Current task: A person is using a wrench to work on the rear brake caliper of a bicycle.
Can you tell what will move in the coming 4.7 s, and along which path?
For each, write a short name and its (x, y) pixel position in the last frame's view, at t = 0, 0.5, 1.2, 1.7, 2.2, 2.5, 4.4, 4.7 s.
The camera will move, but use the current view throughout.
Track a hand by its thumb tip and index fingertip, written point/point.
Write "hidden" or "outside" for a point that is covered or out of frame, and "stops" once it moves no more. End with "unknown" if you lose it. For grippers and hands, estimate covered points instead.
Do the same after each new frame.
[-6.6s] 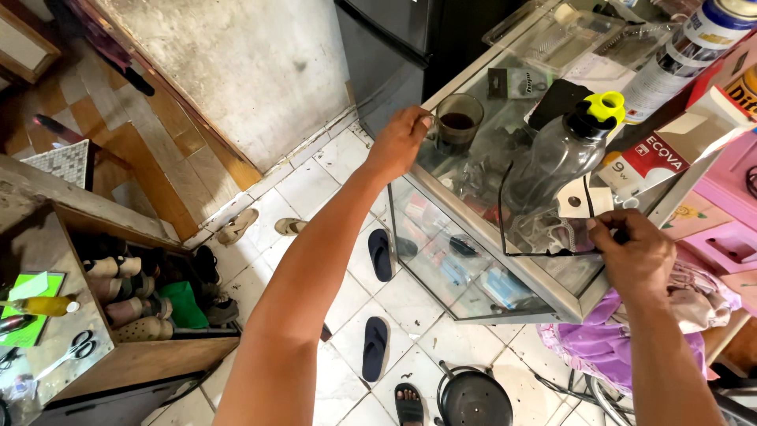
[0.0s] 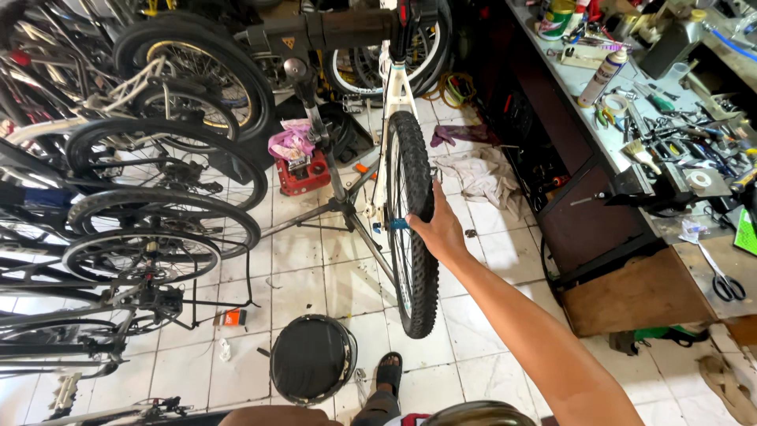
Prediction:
glass mug of coffee: hidden hidden (453, 399) (508, 388) outside outside hidden hidden
right hand: (407, 216)/(437, 181) (400, 215)/(433, 178) (406, 199)/(434, 163) (581, 315)/(584, 305) outside unknown

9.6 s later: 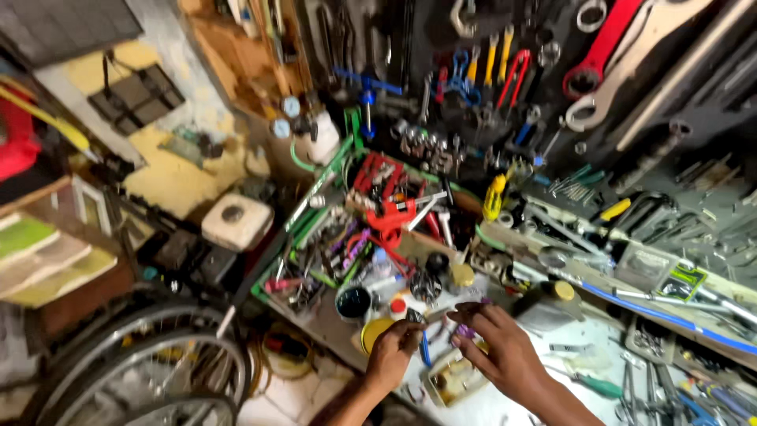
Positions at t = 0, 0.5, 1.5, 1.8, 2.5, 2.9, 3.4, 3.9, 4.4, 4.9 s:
flat dark open-end wrench: hidden outside outside outside (599, 410) outside hidden hidden outside outside
left hand: (417, 332)/(424, 329) (375, 41)/(384, 40) outside outside (510, 414)/(504, 416) outside outside outside outside unknown
right hand: (454, 340)/(449, 318) (345, 163)/(344, 143) (445, 200)/(444, 181) (458, 234)/(461, 213) (589, 403)/(563, 379) outside outside unknown

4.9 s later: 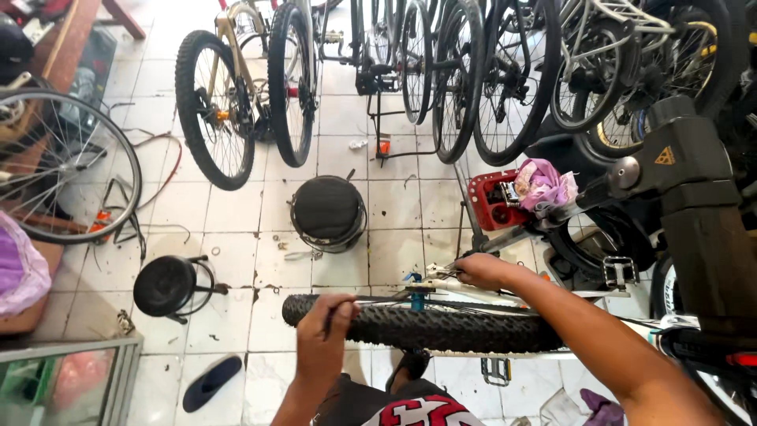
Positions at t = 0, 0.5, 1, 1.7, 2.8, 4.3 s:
flat dark open-end wrench: (459, 266) (468, 271) (488, 256) (319, 404) hidden (420, 283)
white rear brake caliper: (436, 272) (424, 290) (426, 306) (421, 297) (421, 297) (431, 254)
left hand: (346, 305)/(354, 300) (429, 277)/(432, 265) (424, 298)/(426, 297) (269, 261)/(269, 260) (379, 264)/(381, 263) (424, 243)/(432, 251)
right hand: (460, 275)/(465, 274) (470, 279)/(465, 286) (483, 264)/(485, 267) (323, 393)/(315, 396) (334, 265)/(321, 278) (424, 270)/(420, 267)

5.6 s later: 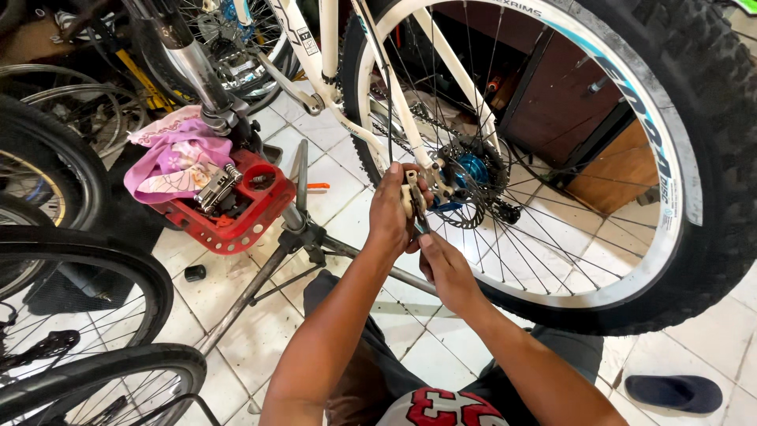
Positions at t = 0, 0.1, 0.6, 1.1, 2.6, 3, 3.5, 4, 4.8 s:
left hand: (394, 164)/(416, 167) (395, 164)/(416, 168) (401, 165)/(415, 169) (413, 159)/(417, 181) (415, 162)/(413, 182) (401, 155)/(415, 183) (391, 152)/(419, 179) (398, 154)/(422, 180) (408, 162)/(421, 188)
right hand: (429, 236)/(408, 254) (429, 232)/(408, 253) (423, 223)/(405, 252) (430, 220)/(411, 256) (422, 211)/(410, 249) (424, 220)/(410, 258) (434, 238)/(417, 273) (426, 218)/(411, 255) (403, 232)/(403, 255)

